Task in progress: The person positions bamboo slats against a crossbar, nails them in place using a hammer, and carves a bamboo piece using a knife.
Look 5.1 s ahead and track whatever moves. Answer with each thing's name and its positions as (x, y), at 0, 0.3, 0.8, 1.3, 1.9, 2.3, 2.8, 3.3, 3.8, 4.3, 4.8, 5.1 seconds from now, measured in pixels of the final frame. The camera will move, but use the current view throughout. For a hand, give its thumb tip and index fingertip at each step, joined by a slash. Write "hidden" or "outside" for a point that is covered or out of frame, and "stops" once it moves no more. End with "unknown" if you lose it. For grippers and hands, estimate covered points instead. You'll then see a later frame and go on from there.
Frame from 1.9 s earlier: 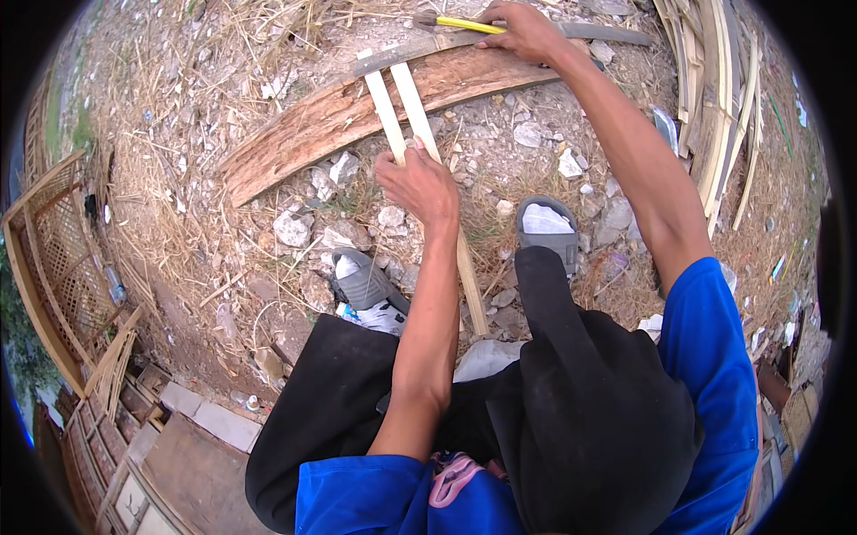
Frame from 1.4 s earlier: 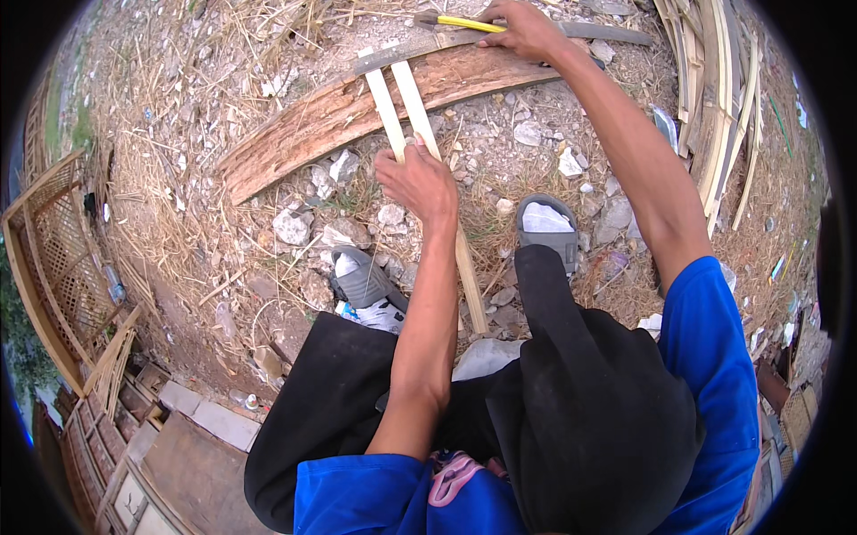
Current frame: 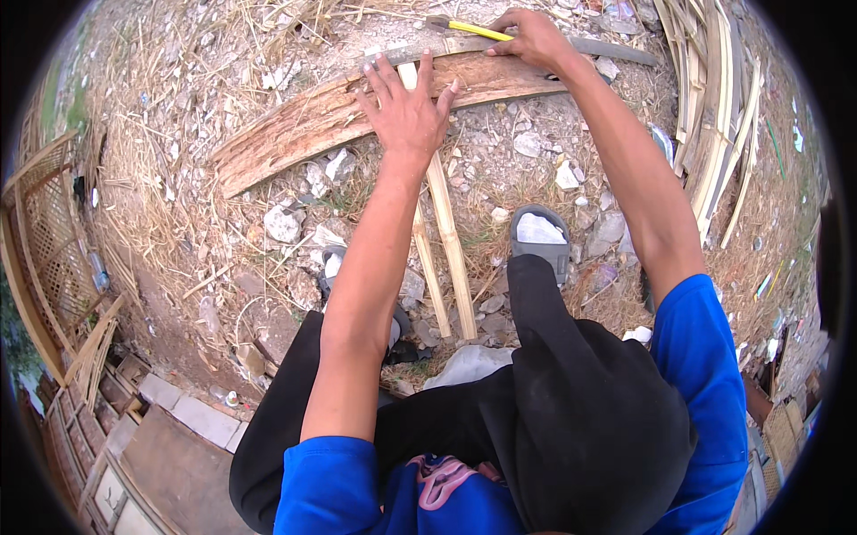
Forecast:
yellow-handled claw hammer: (475, 29) (477, 28) (456, 53) (442, 59) (475, 40) (462, 65) (444, 64) (464, 52) (464, 61) (503, 65) (506, 69) (500, 66)
right hand: (490, 52)/(495, 30) (491, 50)/(492, 28) (469, 80)/(466, 58) (464, 82)/(461, 60) (469, 69)/(472, 46) (471, 84)/(474, 63) (464, 82)/(462, 61) (470, 80)/(473, 57) (476, 85)/(480, 68) (509, 89)/(512, 77) stops

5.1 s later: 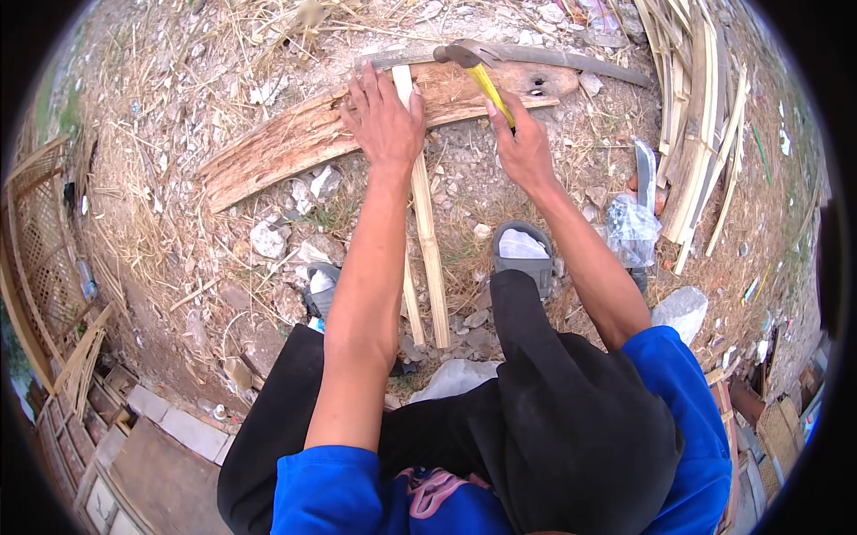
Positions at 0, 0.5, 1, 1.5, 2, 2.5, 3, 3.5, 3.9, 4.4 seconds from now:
yellow-handled claw hammer: (485, 83) (461, 53) (515, 45) (525, 55) (528, 49) (521, 77) (496, 50) (518, 85) (534, 120) (526, 101)
bamboo frame of two pale slats on a grey crossbar: (403, 84) (408, 89) (408, 79) (415, 80) (415, 76) (393, 61) (346, 42) (360, 53) (412, 78) (412, 77)
left hand: (415, 91)/(377, 69) (401, 82)/(374, 60) (405, 77)/(387, 47) (427, 107)/(379, 70) (399, 205)/(355, 159) (329, 186)/(318, 127) (291, 183)/(274, 120) (261, 188)/(259, 116) (320, 180)/(322, 125) (332, 177)/(322, 131)
right hand: (492, 108)/(495, 94) (467, 79)/(473, 62) (516, 79)/(533, 63) (525, 78)/(542, 62) (531, 79)/(547, 61) (523, 112)/(541, 97) (510, 100)/(527, 79) (508, 144)/(532, 133) (517, 167)/(540, 159) (511, 137)/(530, 128)

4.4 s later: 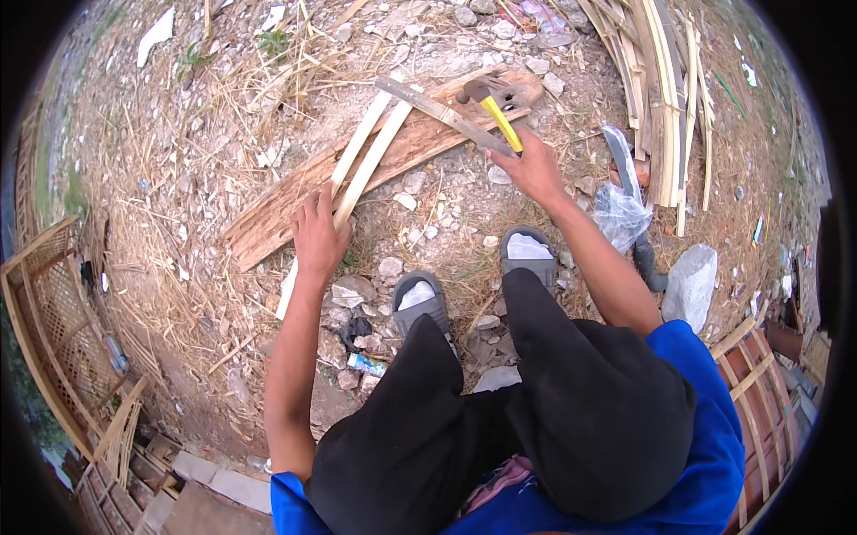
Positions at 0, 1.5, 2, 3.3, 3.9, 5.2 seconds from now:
yellow-handled claw hammer: (498, 118) (460, 82) (461, 113) (470, 92) (495, 131) (472, 123)
left hand: (344, 224)/(327, 184) (380, 122)/(364, 111) (381, 118)/(369, 118) stops
right hand: (493, 153)/(508, 141) (467, 117)/(472, 96) (471, 134)/(475, 116) (487, 112)/(484, 95) (486, 127)/(478, 108) (501, 108)/(483, 96)

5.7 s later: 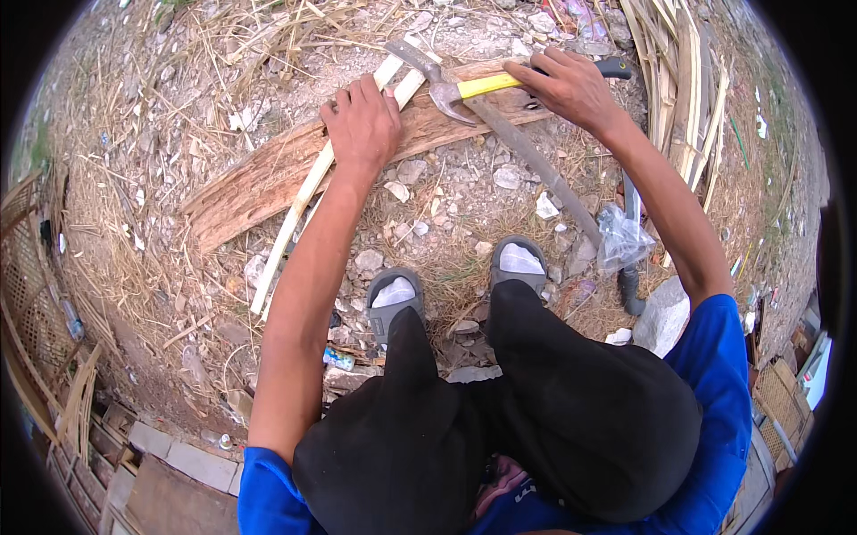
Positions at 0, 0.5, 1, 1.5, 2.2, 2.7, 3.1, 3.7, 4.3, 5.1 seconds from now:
yellow-handled claw hammer: (490, 84) (490, 87) (493, 65) (491, 75) (488, 75) (484, 63) (480, 45) (483, 65) (480, 62) (475, 78)
right hand: (525, 90)/(505, 75) (524, 76)/(507, 61) (525, 81)/(517, 59) (526, 74)/(507, 61) (521, 67)/(498, 47) (515, 60)/(494, 40) (519, 45)/(504, 28) (517, 59)/(499, 40) (515, 57)/(496, 36) (488, 118)/(494, 102)

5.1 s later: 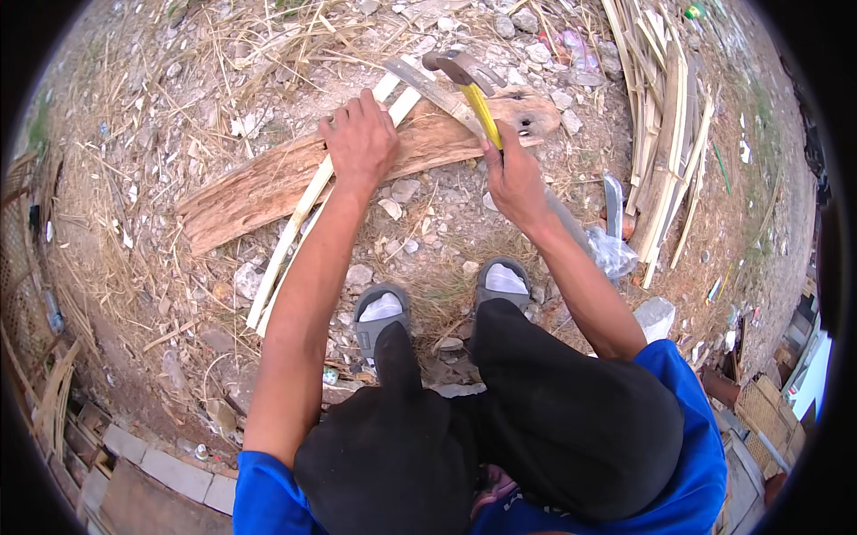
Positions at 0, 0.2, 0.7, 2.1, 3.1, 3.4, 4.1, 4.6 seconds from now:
yellow-handled claw hammer: (478, 103) (487, 100) (504, 133) (564, 113) (490, 125) (485, 140) (535, 155) (504, 113)
right hand: (487, 142)/(493, 128) (491, 138)/(498, 124) (505, 164)/(509, 154) (516, 151)/(516, 136) (485, 162)/(495, 160) (489, 167)/(500, 158) (520, 120)/(533, 114) (520, 101)/(516, 92)

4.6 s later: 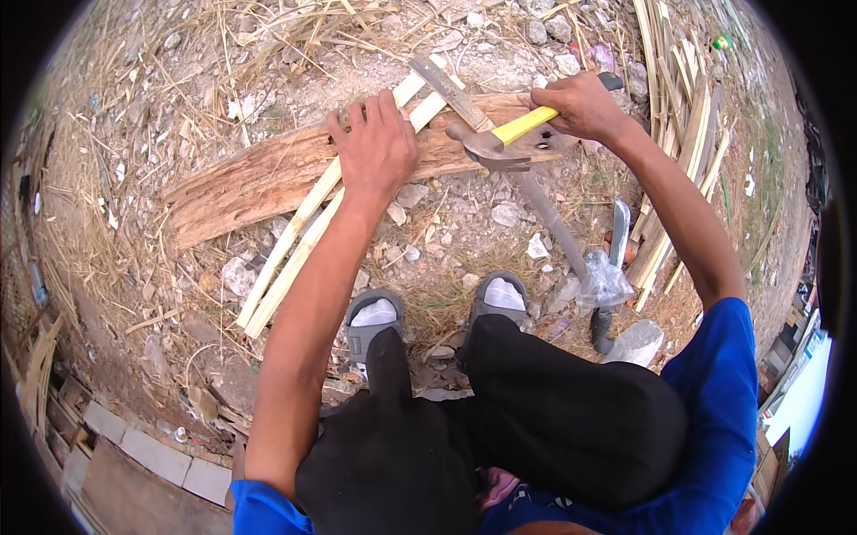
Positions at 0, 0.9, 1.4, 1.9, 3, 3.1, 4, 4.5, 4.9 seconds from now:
yellow-handled claw hammer: (522, 124) (521, 110) (537, 124) (532, 87) (516, 145) (523, 146) (545, 136) (524, 123) (531, 122)
right hand: (541, 115)/(539, 105) (536, 98)/(539, 95) (540, 99)/(548, 99) (549, 89)/(555, 91) (509, 168)/(527, 159) (513, 167)/(528, 165) (534, 144)/(538, 146) (531, 131)/(540, 136) (533, 129)/(543, 130)

